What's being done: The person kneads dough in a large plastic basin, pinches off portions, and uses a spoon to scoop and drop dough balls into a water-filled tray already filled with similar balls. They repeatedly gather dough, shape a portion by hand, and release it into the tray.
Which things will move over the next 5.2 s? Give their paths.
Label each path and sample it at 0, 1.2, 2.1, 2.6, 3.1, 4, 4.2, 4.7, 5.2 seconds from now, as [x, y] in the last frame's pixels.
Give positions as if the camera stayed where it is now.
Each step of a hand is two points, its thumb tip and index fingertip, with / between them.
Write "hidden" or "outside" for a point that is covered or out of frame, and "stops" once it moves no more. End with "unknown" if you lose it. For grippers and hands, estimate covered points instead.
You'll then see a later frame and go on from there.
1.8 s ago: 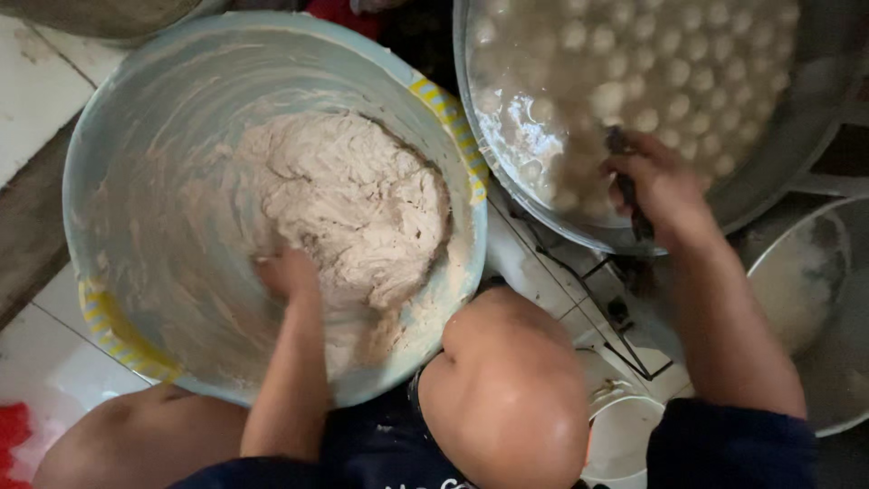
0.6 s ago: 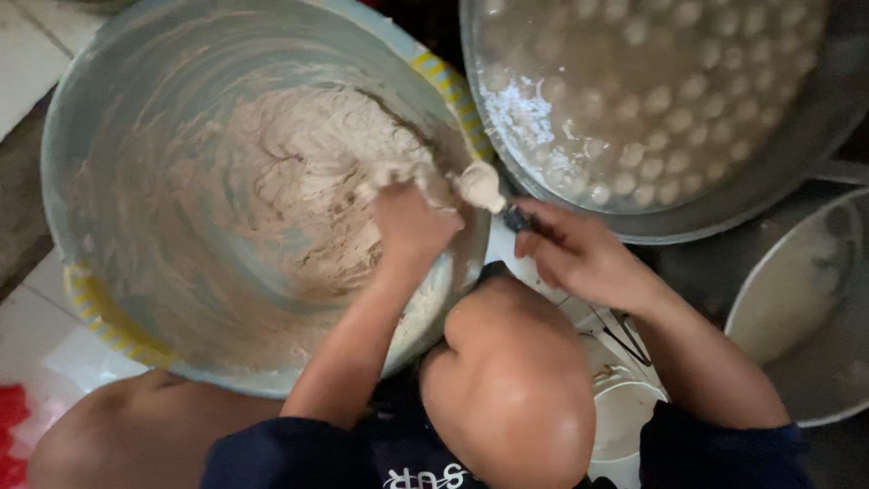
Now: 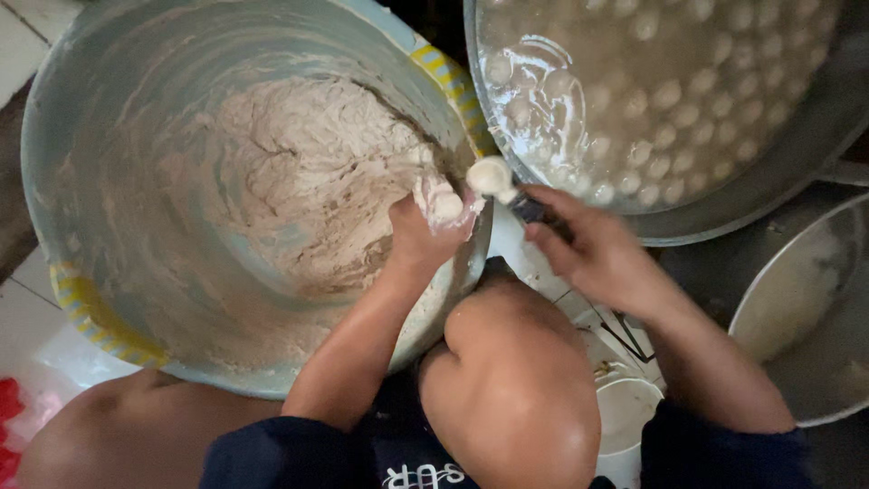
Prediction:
small white scoop spoon with black handle: [513, 197] [636, 91] [574, 106] [506, 216] [662, 96] [515, 219] [501, 232] [652, 166] [502, 238]
mass of pale sticky dough: [334, 171] [331, 175] [332, 176] [336, 184] [352, 176] [337, 187] [341, 185] [343, 179] [346, 186]
left hand: [473, 198]/[453, 198] [456, 184]/[446, 186] [455, 191]/[435, 179] [486, 206]/[476, 193] [309, 101]/[237, 112] [487, 221]/[469, 208] [479, 211]/[466, 203] [453, 199]/[441, 191] [486, 229]/[473, 219]
right hand: [536, 230]/[531, 191] [636, 142]/[638, 121] [590, 137]/[591, 92] [523, 244]/[517, 203] [654, 142]/[667, 98] [542, 255]/[531, 214] [525, 264]/[511, 227] [652, 203]/[665, 164] [524, 271]/[515, 229]

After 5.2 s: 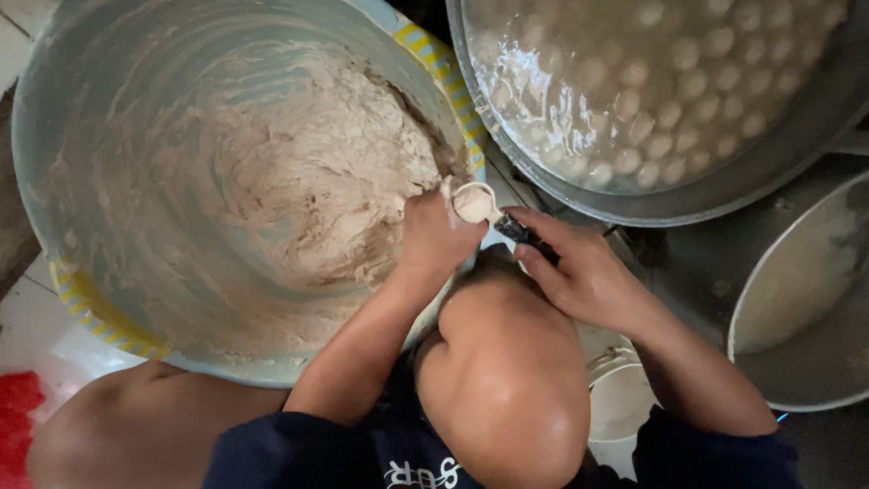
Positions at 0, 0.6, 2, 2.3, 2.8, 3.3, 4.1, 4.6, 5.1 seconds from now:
small white scoop spoon with black handle: [498, 220] [674, 133] [577, 189] [652, 163] [502, 221] [664, 138] [512, 215] [656, 138] [532, 203]
mass of pale sticky dough: [339, 170] [342, 174] [343, 153] [344, 153] [342, 158] [353, 158] [342, 155] stops
left hand: [485, 211]/[471, 201] [327, 263]/[311, 248] [450, 195]/[409, 177] [453, 193]/[440, 185] [483, 214]/[471, 198] [429, 179]/[403, 173] [489, 203]/[477, 194] [454, 189]/[436, 185] [477, 198]/[466, 208]
right hand: [521, 253]/[512, 210] [683, 182]/[690, 144] [594, 230]/[594, 183] [649, 205]/[659, 169] [521, 259]/[511, 211] [654, 178]/[669, 133] [531, 245]/[525, 205] [653, 178]/[668, 135] [551, 236]/[549, 203]

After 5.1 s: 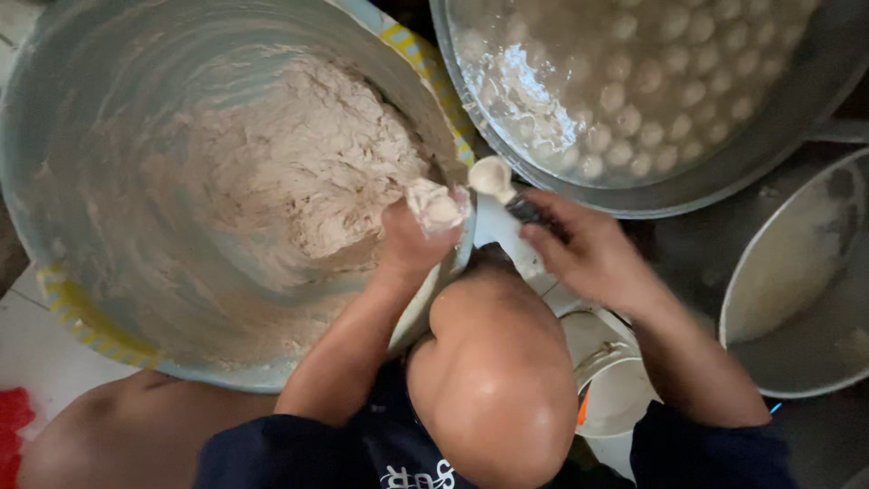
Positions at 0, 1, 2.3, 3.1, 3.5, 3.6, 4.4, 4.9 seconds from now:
small white scoop spoon with black handle: [513, 200] [683, 95] [685, 86] [623, 114] [583, 141] [518, 187] [607, 123] [508, 195]
mass of pale sticky dough: [323, 160] [333, 159] [354, 147] [341, 165] [333, 161] stops
left hand: [459, 197]/[449, 207] [413, 196]/[402, 178] [338, 144]/[308, 130] [385, 260]/[384, 235] [438, 174]/[427, 173] [452, 187]/[436, 189] [439, 190]/[420, 175] [471, 191]/[447, 193]
right hand: [533, 232]/[530, 199] [683, 134]/[705, 100] [671, 133]/[679, 123] [617, 151]/[636, 132] [587, 186]/[596, 153] [545, 221]/[542, 190] [613, 161]/[621, 121] [533, 229]/[532, 199]

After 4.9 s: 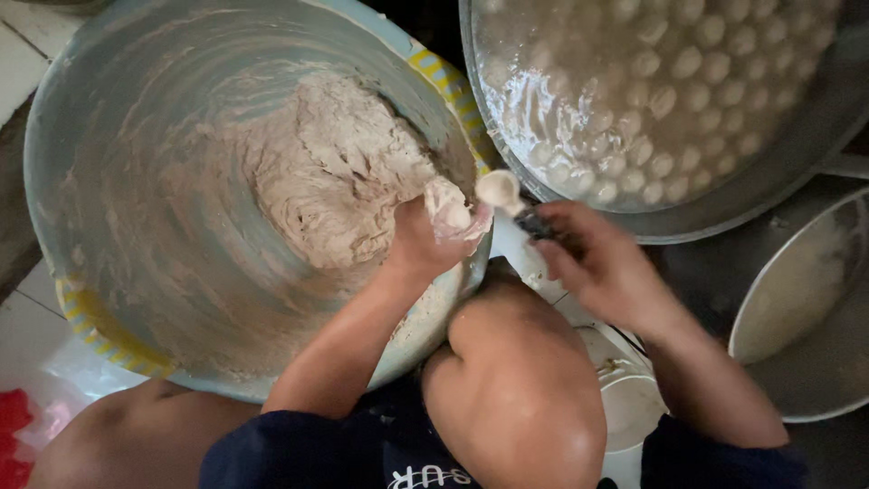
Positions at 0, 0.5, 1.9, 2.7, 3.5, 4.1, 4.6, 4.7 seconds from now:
small white scoop spoon with black handle: [520, 212] [539, 178] [569, 184] [465, 242] [494, 191] [480, 163] outside outside
mass of pale sticky dough: [345, 168] [346, 173] [367, 182] [355, 160] [347, 191] [370, 194] [392, 190] [384, 179]
left hand: [482, 206]/[458, 207] [453, 219]/[433, 187] [344, 177]/[311, 167] [414, 203]/[401, 195] [451, 190]/[439, 183] [383, 192]/[348, 177] [379, 195]/[375, 178] [417, 193]/[414, 167]
right hand: [544, 246]/[544, 216] [565, 212]/[563, 184] [566, 213]/[584, 175] [498, 258]/[484, 226] [520, 225]/[517, 199] [518, 188]/[504, 164] [587, 46]/outside [598, 40]/outside

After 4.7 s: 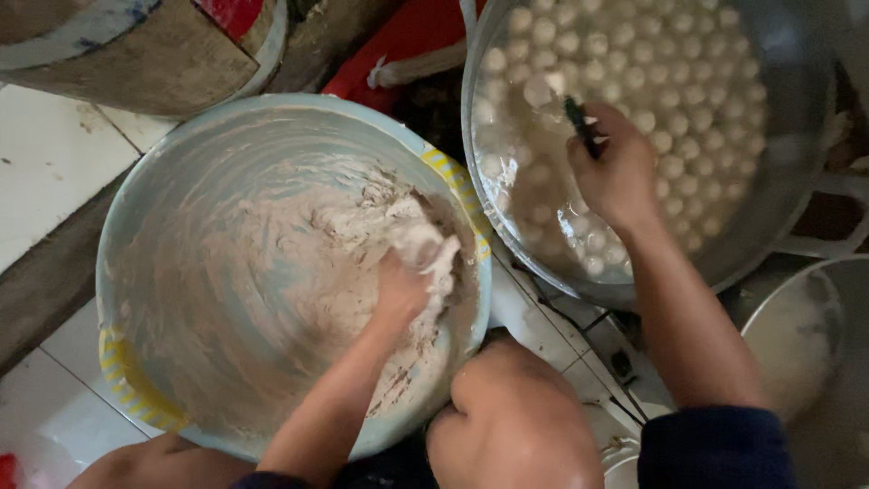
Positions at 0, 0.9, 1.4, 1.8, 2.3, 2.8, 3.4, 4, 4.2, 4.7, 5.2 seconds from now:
small white scoop spoon with black handle: [570, 109] [547, 249] [566, 246] [495, 264] [510, 209] [559, 130] [482, 280] [552, 169] [543, 222] [569, 232] [495, 280]
mass of pale sticky dough: [394, 251] [391, 263] [405, 270] [377, 255] [382, 268] [391, 256] [377, 244] [375, 245] [376, 246] [379, 248] [369, 249]
left hand: [423, 264]/[421, 242] [357, 251]/[349, 242] [424, 236]/[420, 226] [472, 261]/[452, 254] [400, 278]/[368, 281] [418, 296]/[403, 271] [467, 270]/[452, 262] [452, 248]/[439, 248] [453, 245]/[439, 253] [446, 238]/[434, 240] [474, 272]/[464, 263]
right hand: [575, 145]/[588, 113] [551, 282]/[558, 242] [575, 279]/[587, 246] [517, 295]/[515, 263] [537, 240]/[526, 215] [578, 169]/[584, 139] [510, 307]/[499, 271] [563, 201]/[562, 165] [559, 245]/[558, 210] [577, 271]/[579, 239] [517, 307]/[510, 274]

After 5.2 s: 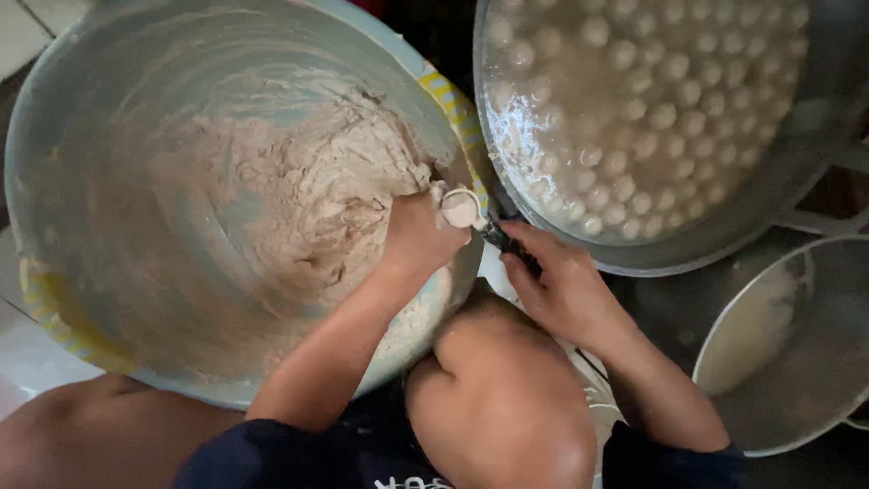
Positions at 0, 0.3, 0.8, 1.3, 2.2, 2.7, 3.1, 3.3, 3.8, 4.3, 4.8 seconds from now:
small white scoop spoon with black handle: [489, 228] [529, 189] [630, 133] [483, 234] [675, 103] [509, 228] [479, 236] [584, 154] [535, 212] [606, 210] [650, 173]
left hand: [464, 218]/[454, 207] [435, 213]/[418, 200] [460, 201]/[442, 205] [459, 222]/[450, 205] [419, 254]/[410, 236] [470, 222]/[454, 218] [453, 226]/[435, 210] [436, 194]/[414, 186] [448, 204]/[437, 186] [234, 197]/[217, 187] [403, 266]/[398, 244]
right hand: [509, 259]/[506, 224] [553, 221]/[546, 191] [611, 179]/[618, 152] [507, 266]/[493, 239] [663, 138]/[688, 115] [542, 258]/[536, 229] [511, 267]/[495, 233] [585, 198]/[587, 153] [553, 243]/[555, 211] [597, 235]/[604, 225] [645, 206]/[665, 173]

